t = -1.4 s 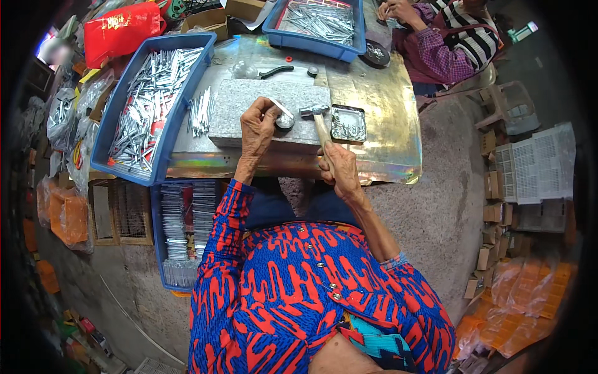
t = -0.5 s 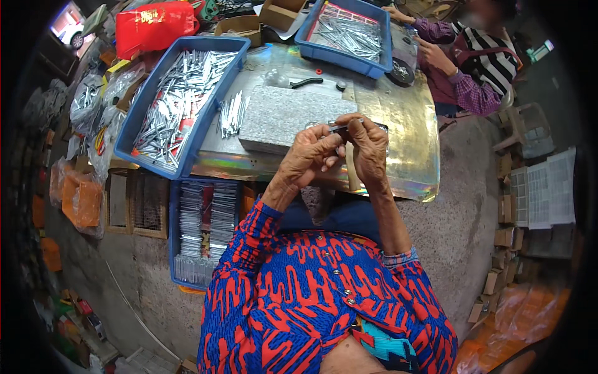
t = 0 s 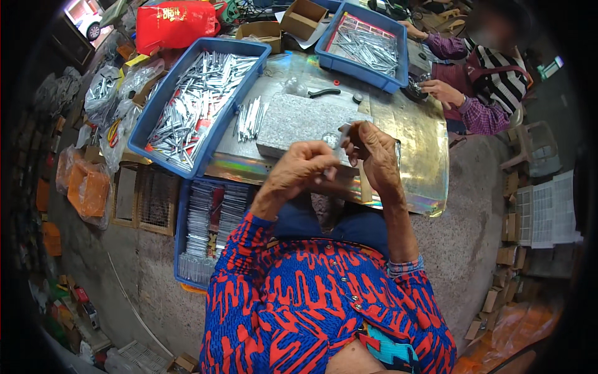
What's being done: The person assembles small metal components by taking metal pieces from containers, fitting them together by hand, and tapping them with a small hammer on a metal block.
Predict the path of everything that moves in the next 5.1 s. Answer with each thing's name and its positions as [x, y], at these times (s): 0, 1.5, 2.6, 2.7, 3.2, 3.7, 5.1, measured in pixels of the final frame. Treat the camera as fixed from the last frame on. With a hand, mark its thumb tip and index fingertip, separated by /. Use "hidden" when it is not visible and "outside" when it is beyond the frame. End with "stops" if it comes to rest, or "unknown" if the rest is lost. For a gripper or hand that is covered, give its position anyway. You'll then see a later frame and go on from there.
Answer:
slim silver metal piece: hidden hidden hidden hidden [186, 123] [283, 121] [348, 141]
left hand: [334, 156]/[333, 162] [194, 133]/[194, 133] [187, 140]/[183, 137] [185, 135]/[180, 133] [181, 115]/[185, 113] [275, 115]/[277, 114] [342, 138]/[343, 135]
right hand: [366, 126]/[347, 135] [393, 165]/[388, 163] [385, 158]/[387, 154] [383, 159]/[387, 155] [377, 158]/[379, 153] [382, 152]/[387, 150] [381, 150]/[376, 148]

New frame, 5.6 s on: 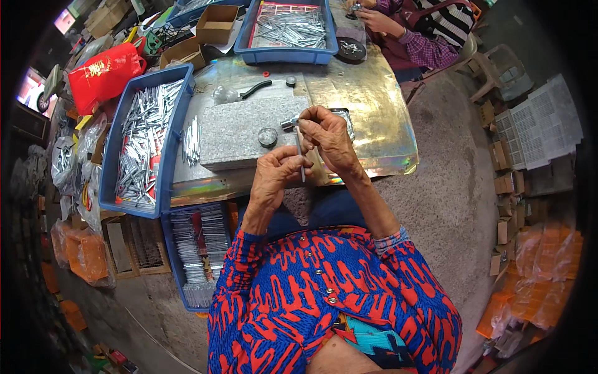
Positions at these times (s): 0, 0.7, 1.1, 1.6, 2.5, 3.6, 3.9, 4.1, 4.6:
slim silver metal piece: [301, 155] [279, 148] [275, 147] [270, 147] [253, 142] [255, 119] [262, 122] [260, 123] [266, 133]
left hand: [300, 156]/[303, 152] [268, 141]/[276, 145] [269, 141]/[277, 145] [270, 142]/[269, 142] [265, 142]/[265, 140] [261, 123]/[259, 126] [265, 126]/[262, 129] stops
right hand: [304, 122]/[301, 123] [301, 148]/[295, 142] [300, 150]/[295, 142] [299, 153]/[291, 145] [285, 152]/[281, 140] [307, 141]/[305, 127] [284, 119]/[278, 111] [260, 111]/[260, 114] [272, 145]/[273, 134]

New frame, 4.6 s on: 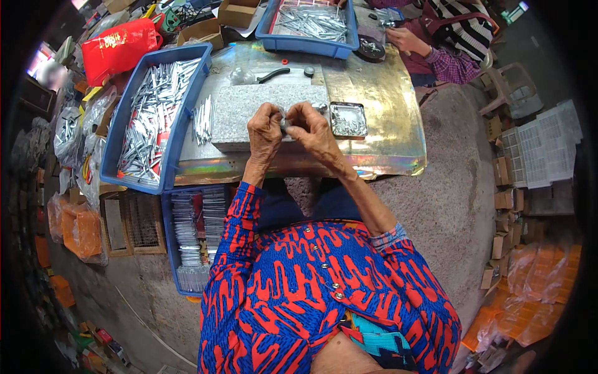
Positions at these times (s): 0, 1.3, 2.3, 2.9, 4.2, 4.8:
small hammer with wooden handle: [323, 122] [321, 115] [323, 141] stops
slim silver metal piece: [282, 119] [278, 118] [295, 107] [317, 127] hidden hidden
left hand: [279, 113]/[275, 116] [280, 115]/[277, 115] [293, 114]/[293, 121] [313, 145]/[311, 150] [159, 154]/[159, 154] [155, 150]/[151, 153]
right hand: [288, 130]/[290, 120] [327, 141]/[334, 144] [309, 113]/[304, 106] [331, 106]/[315, 117] [368, 123]/[364, 122] [365, 118]/[360, 117]

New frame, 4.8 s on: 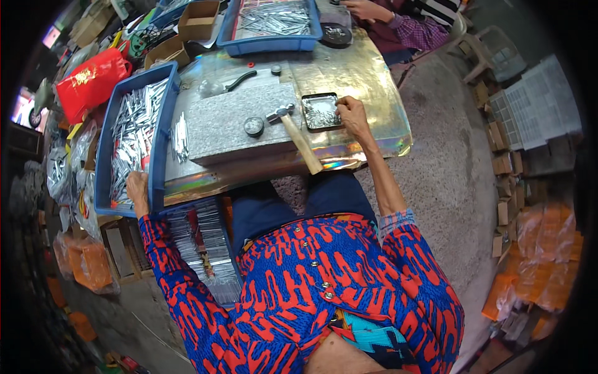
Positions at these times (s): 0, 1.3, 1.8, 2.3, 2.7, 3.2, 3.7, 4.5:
slim silver metal piece: hidden [239, 122] [256, 117] [258, 123] [251, 123] [250, 127] [244, 122] [232, 111]
left hand: [142, 175]/[139, 178] [230, 118]/[236, 117] [254, 117]/[254, 114] [250, 120]/[254, 120] [254, 121]/[249, 119] [255, 125]/[249, 123] [257, 125]/[257, 123] [240, 112]/[239, 111]
right hand: [340, 106]/[336, 105] [331, 103]/[331, 105] [310, 107]/[306, 104] [282, 126]/[277, 118] [282, 131]/[279, 122] [284, 136]/[279, 128] [277, 135]/[273, 127] [302, 125]/[297, 113]

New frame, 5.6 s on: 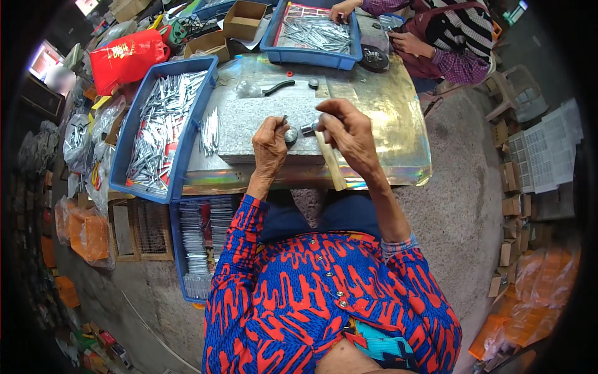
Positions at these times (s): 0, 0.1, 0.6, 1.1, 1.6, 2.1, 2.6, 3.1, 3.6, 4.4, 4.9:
small hammer with wooden handle: [326, 151] [326, 151] [326, 151] [325, 148] [313, 129] [314, 121] [325, 141] [325, 150] stops
slim silver metal piece: [282, 124] [284, 125] [286, 127] [286, 132] [287, 129] [287, 126] [284, 129] [285, 113] [318, 130] hidden hidden
left hand: [285, 126]/[282, 126] [286, 125]/[283, 125] [283, 125]/[281, 128] [283, 126]/[283, 128] [285, 128]/[283, 128] [285, 129]/[283, 129] [281, 127]/[280, 127] [284, 121]/[286, 126] [312, 140]/[311, 148] [212, 139]/[208, 139] [210, 140]/[206, 138]
right hand: [325, 116]/[318, 110] [307, 109]/[299, 109] [295, 137]/[291, 131] [328, 163]/[334, 162] [325, 147]/[329, 135] [327, 145]/[336, 144] [330, 147]/[330, 162] [318, 131]/[317, 124] [328, 107]/[316, 118] [341, 130]/[333, 129] [341, 133]/[334, 133]

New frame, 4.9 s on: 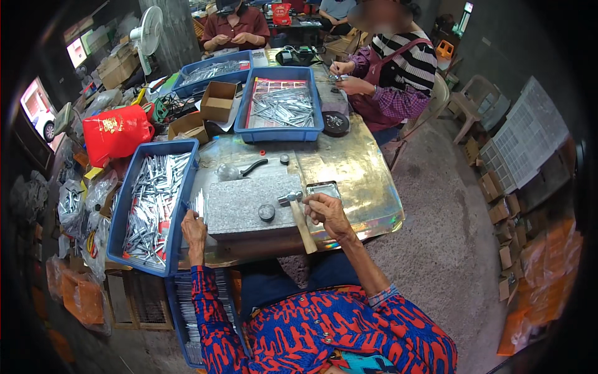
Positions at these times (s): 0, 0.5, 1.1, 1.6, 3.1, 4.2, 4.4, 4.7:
slim silver metal piece: hidden hidden hidden hidden [236, 214] [263, 228] [266, 226] [270, 219]
left hand: [198, 217]/[195, 216] [158, 232]/[155, 231] [165, 236]/[163, 237] [159, 234]/[157, 235] [238, 214]/[237, 212] [266, 229]/[267, 226] [270, 227]/[270, 224] [275, 220]/[274, 218]
right hand: [312, 202]/[306, 203] [335, 197]/[330, 197] [338, 196]/[333, 196] [344, 193]/[339, 193] [335, 195]/[333, 193] [325, 194]/[326, 195] stops

